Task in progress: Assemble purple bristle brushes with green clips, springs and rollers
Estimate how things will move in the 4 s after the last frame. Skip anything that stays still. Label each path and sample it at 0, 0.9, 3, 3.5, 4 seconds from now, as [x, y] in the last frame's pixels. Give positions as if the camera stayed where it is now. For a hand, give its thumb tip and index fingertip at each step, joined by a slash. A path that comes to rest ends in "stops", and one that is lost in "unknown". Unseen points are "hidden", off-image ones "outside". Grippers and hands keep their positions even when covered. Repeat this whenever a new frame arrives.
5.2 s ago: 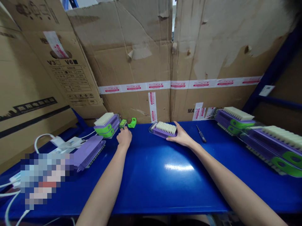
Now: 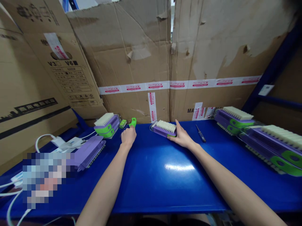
purple bristle brush with green clip: [164, 129] [164, 129] [163, 135] [158, 134] [156, 132]
left hand: [134, 128]/[132, 129] [143, 127]/[141, 127] [100, 139]/[88, 137] [152, 135]/[147, 136] [160, 129]/[151, 123]
right hand: [169, 137]/[175, 119] [168, 137]/[173, 128] [160, 141]/[165, 125] [165, 130]/[166, 125] [161, 134]/[164, 124]

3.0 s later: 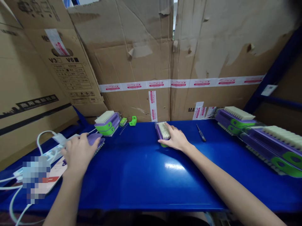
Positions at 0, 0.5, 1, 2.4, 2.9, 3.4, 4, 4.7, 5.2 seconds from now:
purple bristle brush with green clip: [163, 133] [158, 132] [156, 131] [130, 142] [130, 142] [130, 142] [123, 147] [91, 153] [91, 151]
purple bristle brush body: [92, 144] [92, 144] [92, 144] [93, 148] [121, 122] [166, 130] [160, 134] stops
left hand: [100, 136]/[89, 134] [152, 134]/[147, 134] [160, 127]/[151, 121] [100, 142]/[96, 138] [131, 128]/[121, 118] [170, 133]/[162, 127] [126, 146]/[126, 138] [95, 146]/[95, 138] [97, 144]/[96, 137]
right hand: [160, 140]/[165, 123] [165, 129]/[166, 124] [161, 132]/[164, 123] [164, 137]/[162, 128] [165, 132]/[165, 122] [172, 125]/[170, 120] [167, 130]/[164, 127] stops

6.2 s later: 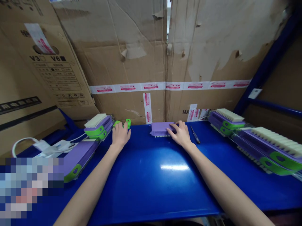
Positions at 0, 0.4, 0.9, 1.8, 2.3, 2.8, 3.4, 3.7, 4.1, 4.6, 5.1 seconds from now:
purple bristle brush body: [163, 129] [168, 126] [168, 125] [167, 126] [167, 126] [167, 125] [166, 124] stops
left hand: [130, 129]/[126, 122] [130, 130]/[125, 124] [126, 131]/[121, 125] [124, 133]/[120, 130] [123, 132]/[120, 129] [123, 130]/[121, 127] [125, 129]/[124, 126] [127, 129]/[125, 125] [131, 130]/[130, 126] [135, 132]/[134, 129] [129, 133]/[127, 131]
right hand: [168, 128]/[170, 125] [171, 125]/[177, 124] [172, 125]/[177, 123] [171, 127]/[173, 122] [173, 127]/[172, 124] [173, 127]/[172, 126] [171, 128]/[170, 125] [170, 129]/[169, 125] stops

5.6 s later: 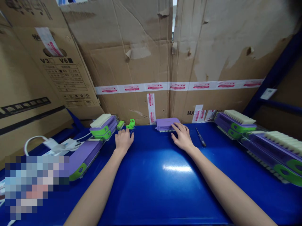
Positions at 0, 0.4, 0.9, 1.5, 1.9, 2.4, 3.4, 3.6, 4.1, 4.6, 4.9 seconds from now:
purple bristle brush body: [168, 124] [168, 124] [168, 124] [163, 125] [162, 125] [162, 125] [160, 125] [160, 126] [161, 127] [162, 129] [159, 129]
green plastic clip: [131, 124] [131, 124] [132, 125] [145, 122] [163, 128] [174, 124] [173, 129] [175, 128] [174, 129] [173, 130] [171, 130]
thin metal spring: hidden hidden [134, 131] [134, 135] [135, 140] [134, 141] hidden hidden hidden hidden [117, 132]
left hand: [132, 133]/[128, 132] [133, 130]/[129, 124] [128, 128]/[128, 127] [140, 127]/[141, 126] [158, 136]/[159, 136] [154, 137]/[153, 135] [156, 133]/[152, 123] [154, 134]/[151, 124] [165, 135]/[160, 121] [170, 137]/[163, 125] [169, 138]/[162, 124]
right hand: [173, 133]/[171, 125] [172, 133]/[171, 125] [172, 133]/[171, 125] [169, 134]/[166, 125] [165, 133]/[168, 123] [174, 128]/[180, 120] [175, 129]/[176, 125] [176, 129]/[177, 124] [175, 129]/[176, 124] [174, 130]/[173, 125] [173, 131]/[172, 126]

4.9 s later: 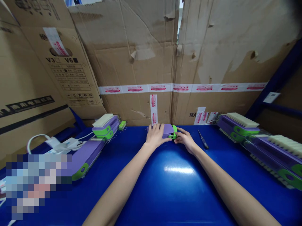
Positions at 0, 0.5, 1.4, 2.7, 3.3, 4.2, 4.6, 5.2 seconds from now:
green plastic clip: [174, 132] [172, 131] [170, 132] hidden hidden [166, 129] [168, 131] hidden
left hand: [171, 139]/[164, 126] [169, 139]/[162, 123] [166, 139]/[162, 126] [165, 141]/[169, 127] [169, 146]/[168, 127] [165, 139]/[162, 127] [162, 140]/[164, 128] [167, 141]/[166, 129]
right hand: [175, 133]/[174, 128] [173, 132]/[173, 126] [170, 135]/[171, 126] [170, 134]/[171, 126] [170, 131]/[171, 127] [167, 137]/[170, 124] stops

